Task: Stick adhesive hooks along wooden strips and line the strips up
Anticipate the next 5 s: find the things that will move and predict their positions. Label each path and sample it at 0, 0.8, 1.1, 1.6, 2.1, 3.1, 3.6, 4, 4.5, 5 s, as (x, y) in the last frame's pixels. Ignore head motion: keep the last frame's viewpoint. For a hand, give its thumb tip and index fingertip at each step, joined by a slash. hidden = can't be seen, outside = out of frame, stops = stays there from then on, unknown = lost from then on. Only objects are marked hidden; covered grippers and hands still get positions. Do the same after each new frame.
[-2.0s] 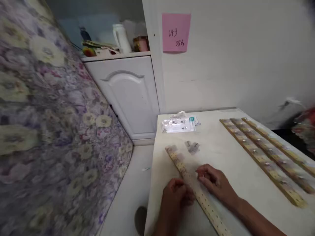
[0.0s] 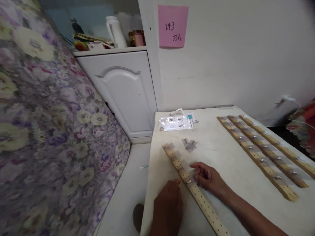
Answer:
clear adhesive hook: (190, 180) (184, 164) (184, 164) (184, 164) (182, 168) (184, 167) (198, 170) (200, 171) (200, 173) (194, 182)
left hand: (178, 189)/(182, 183) (179, 173)/(179, 171) (178, 172)/(180, 171) (178, 172)/(181, 171) (176, 188)/(182, 175) (177, 186)/(181, 172) (178, 186)/(182, 175) (178, 188)/(182, 187) (179, 190)/(182, 191) (180, 195)/(185, 191)
right hand: (194, 176)/(191, 169) (188, 163)/(185, 159) (188, 165)/(185, 162) (188, 165)/(185, 162) (188, 165)/(186, 162) (190, 164)/(186, 161) (203, 171)/(198, 163) (205, 174)/(203, 167) (205, 171)/(202, 169) (197, 181)/(193, 175)

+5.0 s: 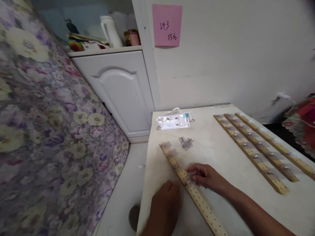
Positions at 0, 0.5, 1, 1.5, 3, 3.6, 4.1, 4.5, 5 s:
perforated wooden strip: (188, 184) (188, 184) (188, 184) (188, 184) (188, 184) (187, 182) (173, 166) (172, 166) (175, 170)
clear adhesive hook: (189, 179) (188, 180) (188, 182) (188, 182) (173, 162) stops
left hand: (175, 192)/(180, 188) (177, 196)/(183, 190) (181, 202)/(188, 189) (181, 199)/(188, 188) (177, 200)/(183, 197) (165, 189)/(168, 191) (163, 188)/(167, 191) (163, 188)/(167, 189) (166, 184)/(171, 184)
right hand: (192, 178)/(188, 173) (192, 179)/(188, 173) (192, 180)/(189, 174) (192, 179)/(190, 173) (210, 200)/(210, 200) (210, 224)/(207, 215) (191, 197)/(190, 193) (185, 197)/(187, 190) (198, 156)/(197, 157)

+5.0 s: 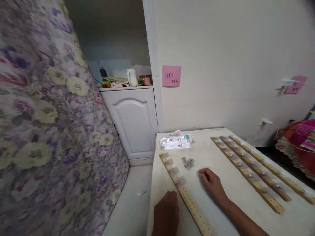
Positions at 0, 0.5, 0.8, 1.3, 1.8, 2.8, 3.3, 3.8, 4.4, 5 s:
clear adhesive hook: (190, 162) (191, 160) (191, 161) (185, 174) (183, 185) (185, 188) (189, 194) (190, 198) stops
left hand: (175, 200)/(178, 201) (177, 198)/(182, 196) (180, 196)/(185, 196) (179, 181)/(179, 179) (182, 192)/(180, 186) (186, 197)/(185, 188) (188, 199)/(187, 191) (184, 206)/(183, 195) (182, 221)/(187, 204) (183, 221)/(188, 204)
right hand: (201, 173)/(201, 175) (194, 160)/(191, 157) (196, 160)/(193, 159) (190, 172)/(185, 171) (188, 183)/(182, 180) (187, 185)/(185, 185) (190, 185)/(189, 184) (193, 193)/(194, 189) stops

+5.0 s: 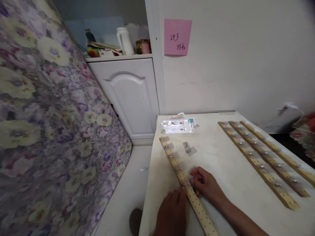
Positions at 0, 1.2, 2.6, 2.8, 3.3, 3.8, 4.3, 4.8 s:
clear adhesive hook: (191, 151) (191, 151) (191, 151) (191, 151) (191, 151) (192, 150) (198, 154) (202, 191)
left hand: (178, 206)/(185, 190) (179, 207)/(185, 190) (178, 204)/(185, 190) (178, 205)/(185, 189) (175, 203)/(184, 189) (176, 203)/(183, 199) (177, 203)/(182, 201) (183, 208)/(188, 205)
right hand: (191, 180)/(192, 177) (191, 180)/(192, 177) (189, 180)/(190, 177) (189, 180)/(190, 178) (197, 168)/(196, 169) (196, 152)/(193, 146) (205, 153)/(204, 154) (208, 187)/(208, 186)

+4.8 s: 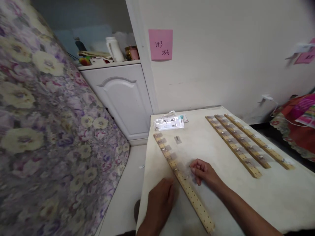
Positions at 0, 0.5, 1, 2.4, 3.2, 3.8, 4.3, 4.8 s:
clear adhesive hook: (187, 172) (184, 180) stops
left hand: (172, 186)/(176, 184) (175, 195)/(181, 190) (177, 203)/(184, 190) (179, 202)/(184, 189) (179, 200)/(184, 190) (176, 202)/(184, 190) unknown
right hand: (191, 168)/(192, 168) (187, 175)/(189, 175) (187, 178)/(189, 175) (188, 177)/(189, 177) (187, 180)/(188, 178) (189, 174)/(188, 172) (180, 142)/(182, 143) (179, 142)/(181, 142)

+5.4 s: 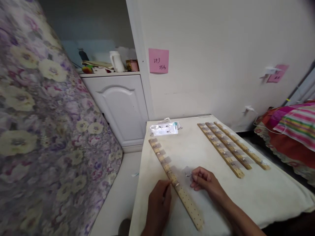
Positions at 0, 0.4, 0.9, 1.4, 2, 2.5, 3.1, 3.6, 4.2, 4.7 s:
clear adhesive hook: (188, 174) (194, 196) (202, 207) (206, 207) (194, 200) (192, 198) (189, 195) stops
left hand: (171, 187)/(175, 185) (191, 199)/(188, 198) (196, 208)/(197, 208) (198, 214)/(197, 212) (189, 207)/(190, 206) (186, 208)/(185, 199) (185, 205)/(187, 200) (185, 206)/(186, 199) (186, 220)/(188, 207) (189, 215)/(189, 208)
right hand: (193, 175)/(193, 176) (194, 197)/(197, 199) (197, 208)/(201, 208) (202, 204)/(201, 200) (195, 195)/(194, 195) (194, 193)/(192, 192) (193, 195)/(191, 191) stops

